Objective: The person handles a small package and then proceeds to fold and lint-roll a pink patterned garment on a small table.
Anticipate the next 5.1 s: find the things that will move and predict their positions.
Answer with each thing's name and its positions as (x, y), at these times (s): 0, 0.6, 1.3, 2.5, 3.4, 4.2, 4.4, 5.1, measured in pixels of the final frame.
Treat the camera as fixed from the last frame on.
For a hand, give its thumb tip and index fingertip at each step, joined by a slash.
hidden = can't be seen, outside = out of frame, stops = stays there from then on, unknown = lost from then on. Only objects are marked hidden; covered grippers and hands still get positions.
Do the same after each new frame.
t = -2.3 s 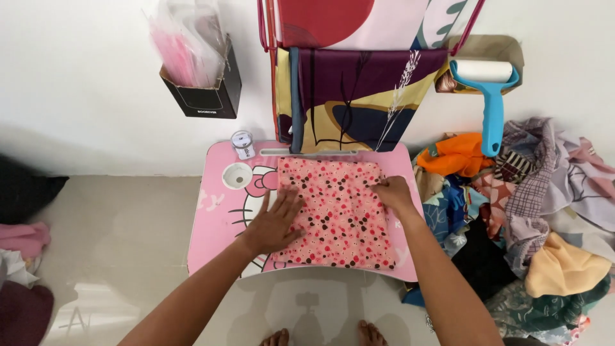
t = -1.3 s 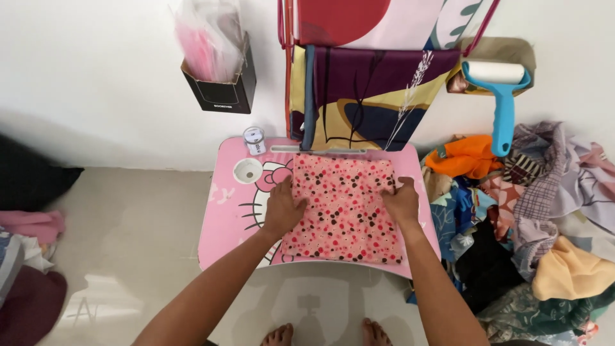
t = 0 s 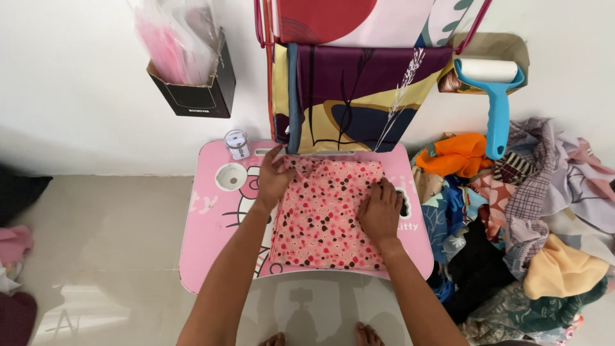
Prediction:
blue lint roller: (494, 91) (494, 91) (494, 91) (494, 91) (459, 100) (372, 244) (368, 204) (338, 240)
left hand: (295, 175)/(280, 148) (315, 197)/(307, 175) (319, 192)/(310, 166) (281, 207)/(267, 176) (307, 290)/(318, 252) (343, 308)/(365, 272) (344, 316)/(367, 275) (309, 312)/(332, 273)
right hand: (368, 198)/(372, 184) (377, 198)/(390, 196) (373, 176)/(381, 175) (361, 204)/(383, 185) (474, 152)/(492, 153) (375, 269)/(384, 245) (367, 225)/(374, 207) (344, 263)/(348, 241)

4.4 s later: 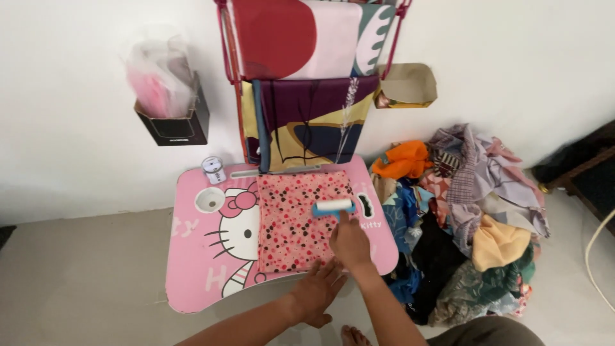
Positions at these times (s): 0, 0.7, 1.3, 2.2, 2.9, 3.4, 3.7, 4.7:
blue lint roller: (336, 211) (314, 246) (298, 232) (297, 238) (314, 245) (303, 184) (330, 237) (340, 201)
left hand: (326, 319)/(343, 277) (294, 320)/(311, 278) (283, 314)/(303, 274) (275, 303)/(302, 274) (279, 304)/(311, 272) (289, 296)/(311, 269) (293, 304)/(316, 272) (294, 304)/(320, 271)
right hand: (338, 230)/(342, 214) (320, 265)/(322, 245) (303, 247)/(303, 232) (301, 253)/(304, 240) (319, 257)/(321, 245) (307, 195)/(310, 186) (333, 256)/(336, 240) (343, 215)/(345, 206)

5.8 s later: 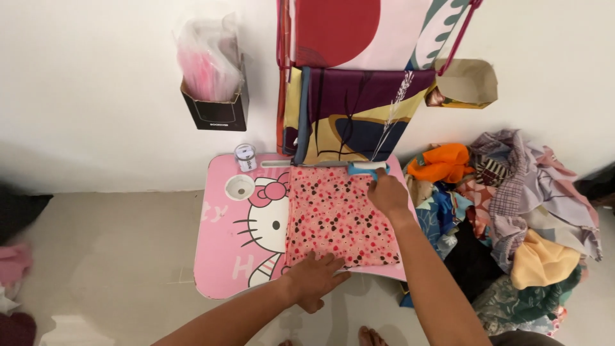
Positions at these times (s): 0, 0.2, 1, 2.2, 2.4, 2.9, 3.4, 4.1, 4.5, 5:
blue lint roller: (370, 172) (371, 205) (346, 205) (309, 188) (304, 175) (392, 211) (489, 88) (486, 104) stops
left hand: (316, 302)/(346, 271) (312, 304)/(341, 267) (306, 305)/(333, 268) (297, 306)/(327, 277) (295, 307)/(324, 277) (304, 280)/(326, 278) (301, 283)/(318, 278) (311, 285)/(329, 245) (296, 266)/(313, 246) (295, 266)/(299, 263)
right hand: (376, 184)/(379, 175) (375, 224)/(377, 212) (351, 220)/(353, 208) (312, 204)/(314, 195) (304, 192)/(308, 178) (383, 235)/(396, 220) (475, 117)/(492, 98) (389, 244)/(389, 207) (377, 269)/(373, 243) (393, 262)/(395, 258)

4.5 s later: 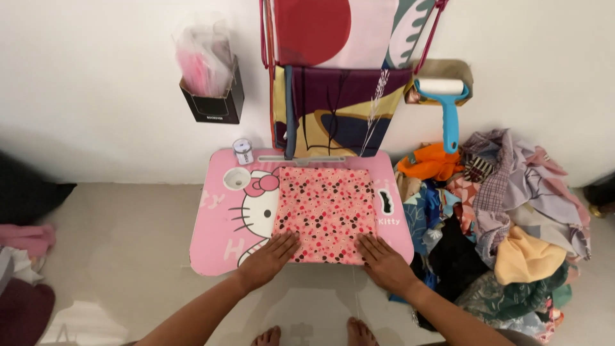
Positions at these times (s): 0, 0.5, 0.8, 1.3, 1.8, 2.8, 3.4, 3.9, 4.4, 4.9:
pink floral patterned cloth: (325, 214) (326, 224) (329, 228) (330, 231) (333, 230) (329, 223) (331, 230) (331, 232) (329, 235) (329, 237)
left hand: (283, 261)/(299, 242) (279, 259)/(282, 257) (289, 244)/(295, 241) (282, 287)/(295, 250) (282, 263)/(289, 254) (287, 221)/(285, 226) (287, 220)/(281, 216) (288, 222)/(280, 210) (293, 214)/(297, 198) (291, 216)/(292, 210)
right hand: (362, 266)/(358, 241) (375, 259)/(377, 256) (380, 248)/(389, 254) (377, 260)/(377, 259) (379, 244)/(378, 246) (367, 232)/(369, 231) (372, 252)/(381, 248) (372, 258)/(381, 251) (372, 229)/(368, 216) (372, 233)/(372, 222)

